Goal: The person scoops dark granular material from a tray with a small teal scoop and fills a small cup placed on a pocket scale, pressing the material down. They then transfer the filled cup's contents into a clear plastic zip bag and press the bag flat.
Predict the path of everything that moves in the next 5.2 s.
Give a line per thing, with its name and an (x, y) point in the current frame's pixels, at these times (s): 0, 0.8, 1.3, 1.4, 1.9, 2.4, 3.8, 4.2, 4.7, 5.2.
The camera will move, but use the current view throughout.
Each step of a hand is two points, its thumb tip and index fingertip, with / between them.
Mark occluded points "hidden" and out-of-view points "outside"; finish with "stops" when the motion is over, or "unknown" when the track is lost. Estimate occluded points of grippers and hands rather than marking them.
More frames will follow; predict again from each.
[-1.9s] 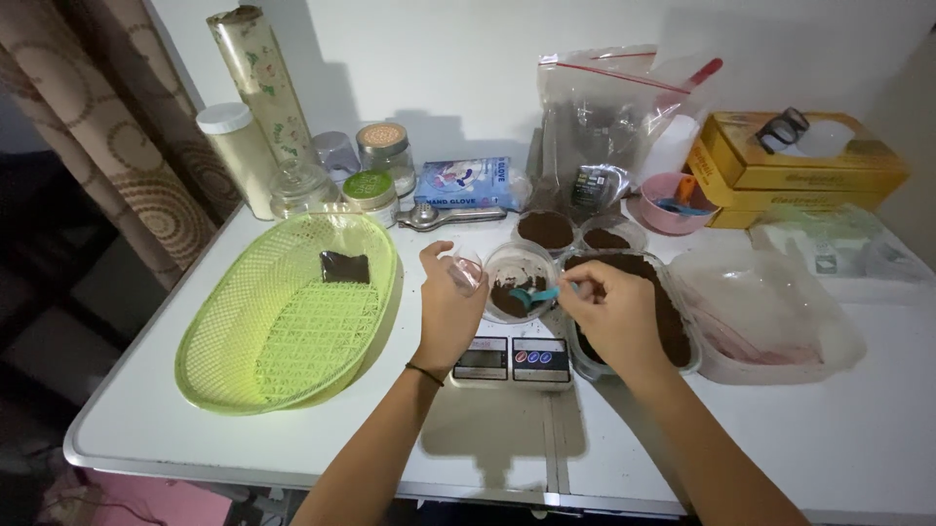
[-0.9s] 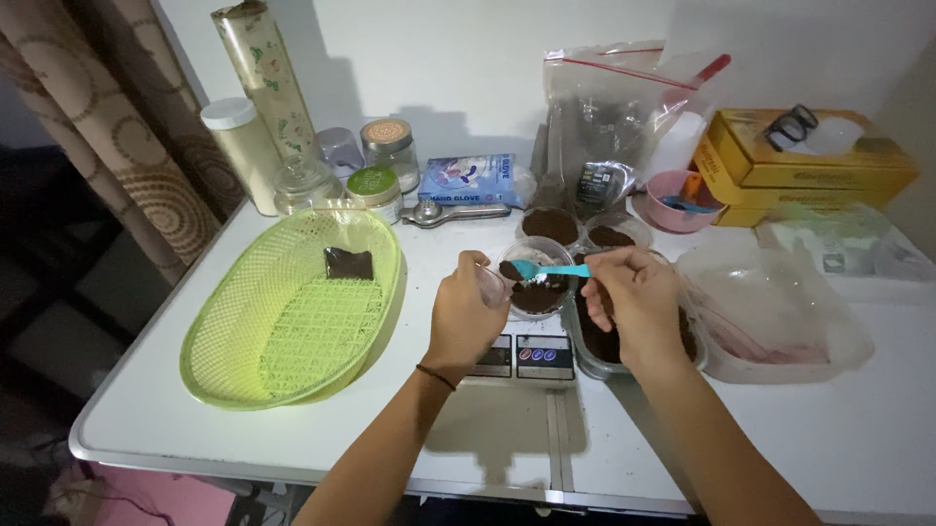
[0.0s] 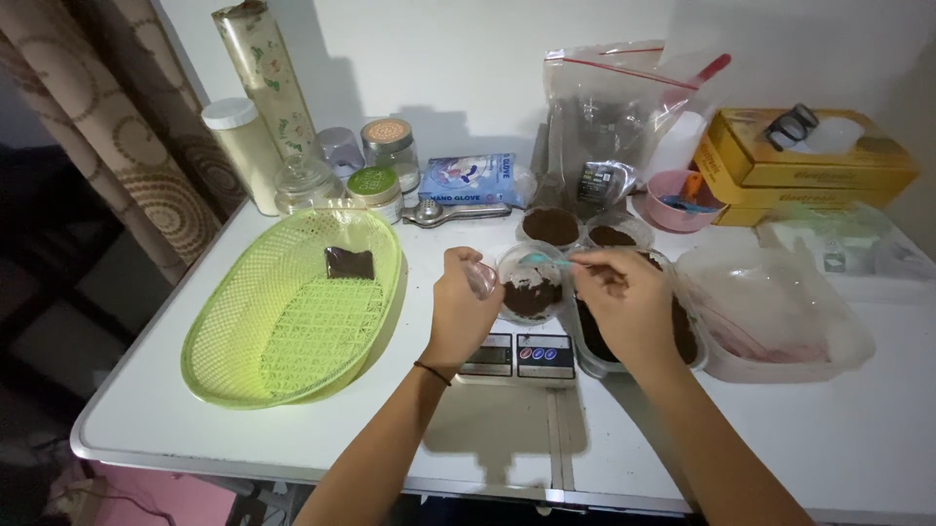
small teal scoop: (556, 263) (543, 290) (533, 287) (536, 286) (550, 266) (539, 270) (528, 285) (533, 256) (539, 288) (554, 259)
right hand: (575, 268)/(572, 255) (560, 291)/(565, 291) (561, 286)/(557, 290) (567, 284)/(562, 288) (597, 267)/(590, 269) (587, 269)/(580, 273) (553, 291)/(551, 290) (571, 272)/(570, 263) (573, 285)/(565, 284) (602, 258)/(602, 259)

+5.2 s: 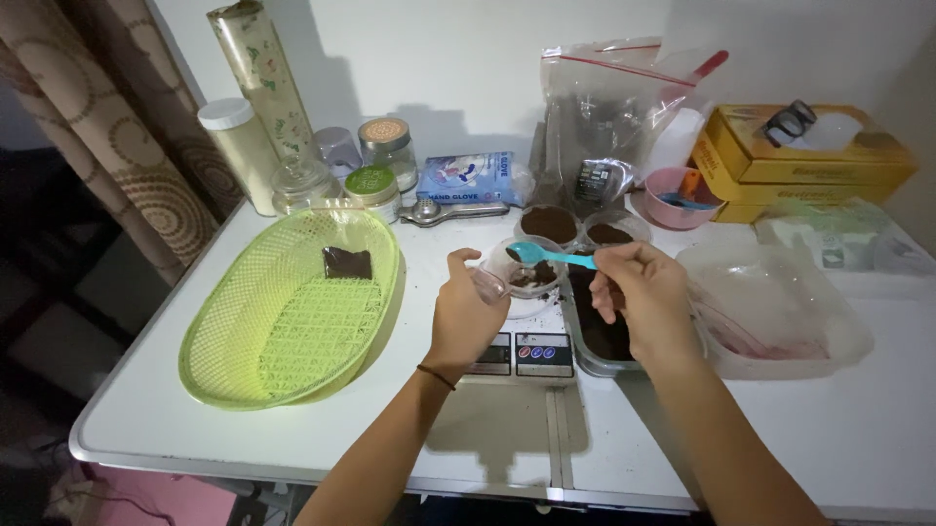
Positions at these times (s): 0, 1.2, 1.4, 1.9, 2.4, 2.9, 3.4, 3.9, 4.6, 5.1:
small teal scoop: (553, 257) (528, 295) (551, 269) (555, 275) (535, 291) (547, 261) (510, 268) (530, 211) (551, 236) (540, 297)
small clear zip bag: (488, 288) (472, 279) (474, 281) (479, 282) (478, 279) (477, 275) (475, 275) (464, 248) (485, 238) (487, 288)
left hand: (508, 293)/(481, 260) (495, 280)/(462, 257) (496, 283)/(464, 256) (494, 273)/(472, 247) (502, 281)/(471, 250) (495, 276)/(467, 239) (495, 275)/(463, 237) (482, 246)/(452, 219) (509, 239)/(476, 204) (510, 292)/(480, 262)
right hand: (600, 257)/(600, 257) (542, 302)/(542, 297) (565, 278)/(559, 274) (576, 273)/(574, 277) (567, 294)/(562, 303) (594, 271)/(589, 275) (546, 282)/(551, 272) (564, 229)/(574, 229) (580, 236)/(580, 239) (570, 302)/(566, 303)

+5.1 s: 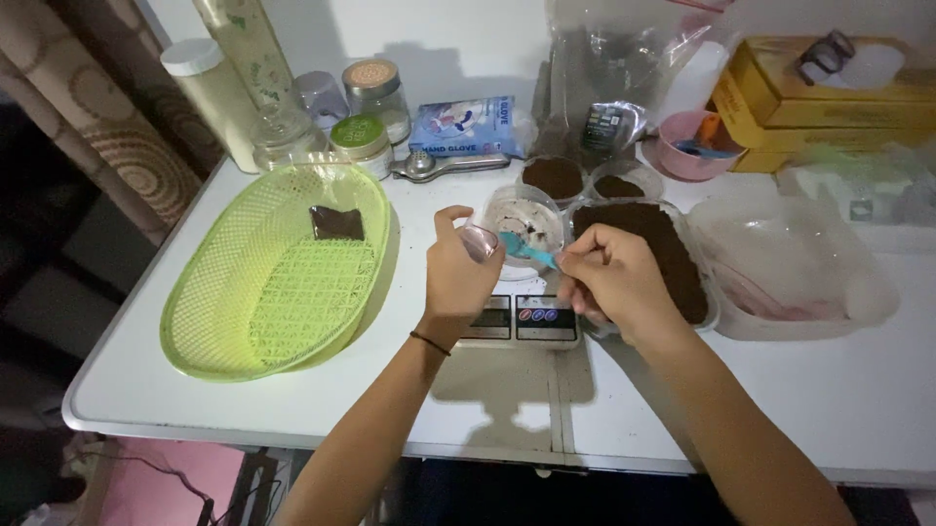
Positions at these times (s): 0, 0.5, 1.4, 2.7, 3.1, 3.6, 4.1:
small teal scoop: (534, 254) (542, 237) (533, 249) (546, 252) (525, 267) (532, 242) (516, 246)
right hand: (567, 259)/(562, 261) (588, 248)/(585, 254) (556, 252)/(551, 250) (575, 253)/(567, 255) (558, 271)/(548, 281) (576, 253)/(568, 252) (557, 252)/(551, 245)

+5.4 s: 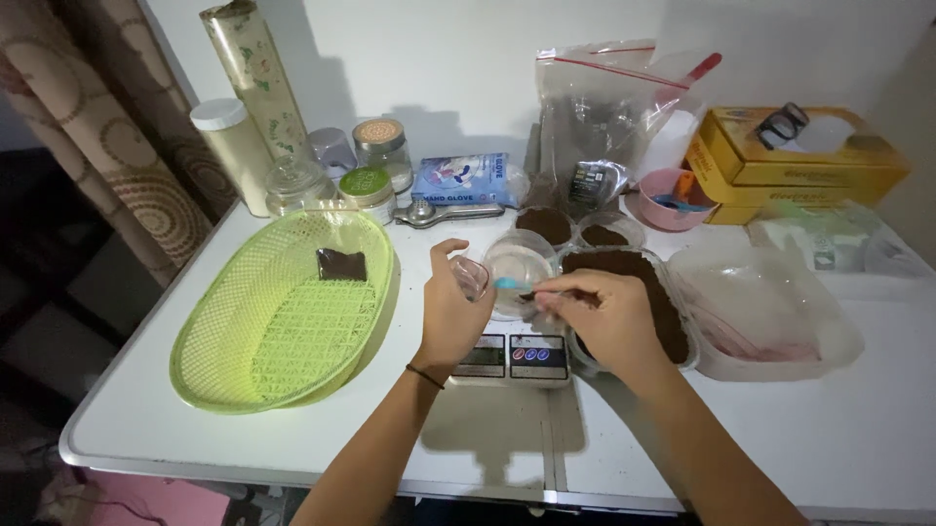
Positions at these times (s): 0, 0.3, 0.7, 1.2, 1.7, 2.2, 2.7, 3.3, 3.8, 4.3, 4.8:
small teal scoop: (524, 286) (531, 281) (525, 289) (523, 290) (543, 269) (545, 273) (540, 282) (544, 276) (545, 276) (530, 277) (543, 266)
right hand: (553, 295)/(537, 287) (560, 285)/(548, 279) (544, 294)/(535, 293) (541, 302)/(537, 297) (555, 281)/(545, 277) (556, 282)/(551, 278) (549, 287)/(548, 280) (554, 285)/(552, 281) (555, 286)/(551, 282) (544, 290)/(548, 289) (556, 278)/(558, 281)

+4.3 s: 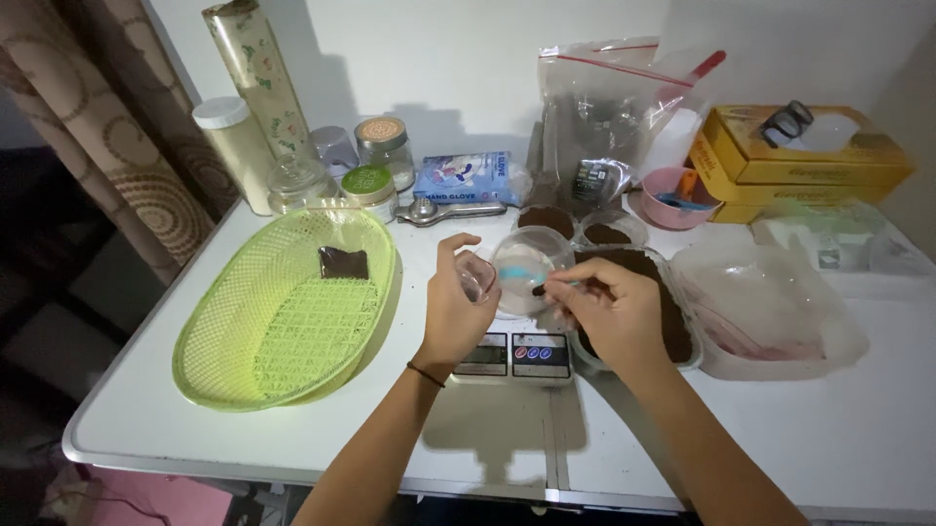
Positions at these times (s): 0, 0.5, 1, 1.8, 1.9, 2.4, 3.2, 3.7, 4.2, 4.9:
small teal scoop: (532, 275) (546, 264) (535, 275) (532, 288) (533, 284) (531, 291) (614, 284) hidden hidden hidden
small clear plastic cup: (529, 270) (529, 270) (529, 270) (529, 270) (529, 270) (529, 270) (529, 270) (528, 283) (525, 221) (490, 241)
small clear zip bag: (475, 278) (474, 278) (468, 276) (467, 276) (466, 277) (465, 275) (470, 276) (480, 285) (490, 288) (486, 317)
left hand: (491, 290)/(478, 245) (492, 287)/(477, 246) (484, 280)/(465, 240) (487, 280)/(467, 242) (483, 275)/(464, 242) (482, 277)/(463, 243) (487, 283)/(477, 253) (499, 294)/(494, 255) (519, 294)/(501, 256) (519, 290)/(508, 272)
right hand: (547, 289)/(551, 287) (558, 276)/(560, 279) (554, 288)/(563, 295) (545, 306)/(557, 312) (553, 303)/(561, 309) (541, 311)/(558, 317) (627, 261)/(623, 272) (571, 257)/(571, 247) (561, 199)/(574, 189) (541, 215)/(544, 214)

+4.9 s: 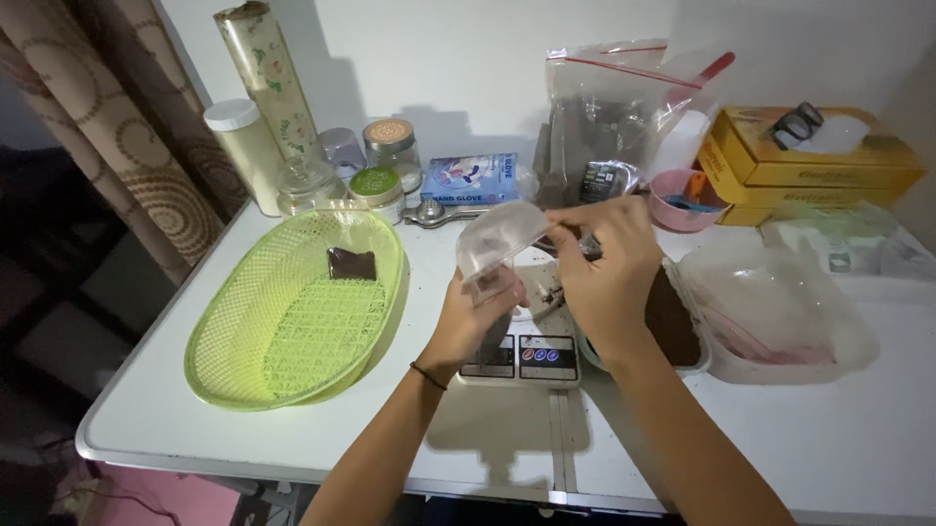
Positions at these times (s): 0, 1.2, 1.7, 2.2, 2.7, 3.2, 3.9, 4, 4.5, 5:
small clear plastic cup: (502, 241) (526, 242) (536, 240) (518, 253) (522, 246) (533, 273) (526, 293) stops
small clear zip bag: (493, 319) (477, 308) (494, 324) (496, 327) (496, 325) (462, 296) (470, 281) (486, 258) (510, 220) (530, 212)
left hand: (526, 292)/(516, 274) (472, 291)/(477, 234) (500, 307)/(524, 275) (518, 317)/(537, 274) (507, 312)/(530, 262) (459, 269)/(467, 204) (448, 278)/(452, 181) (489, 290)/(488, 220) (504, 263)/(492, 256) (495, 262)/(498, 241)
right hand: (549, 217)/(552, 216) (566, 231)/(573, 215) (580, 227)/(587, 221) (566, 239)/(571, 242) (568, 232)/(578, 235) (568, 271)/(572, 254) (494, 310)/(499, 293) (502, 289)/(516, 276) (523, 260)/(532, 269) (535, 247)/(547, 250)

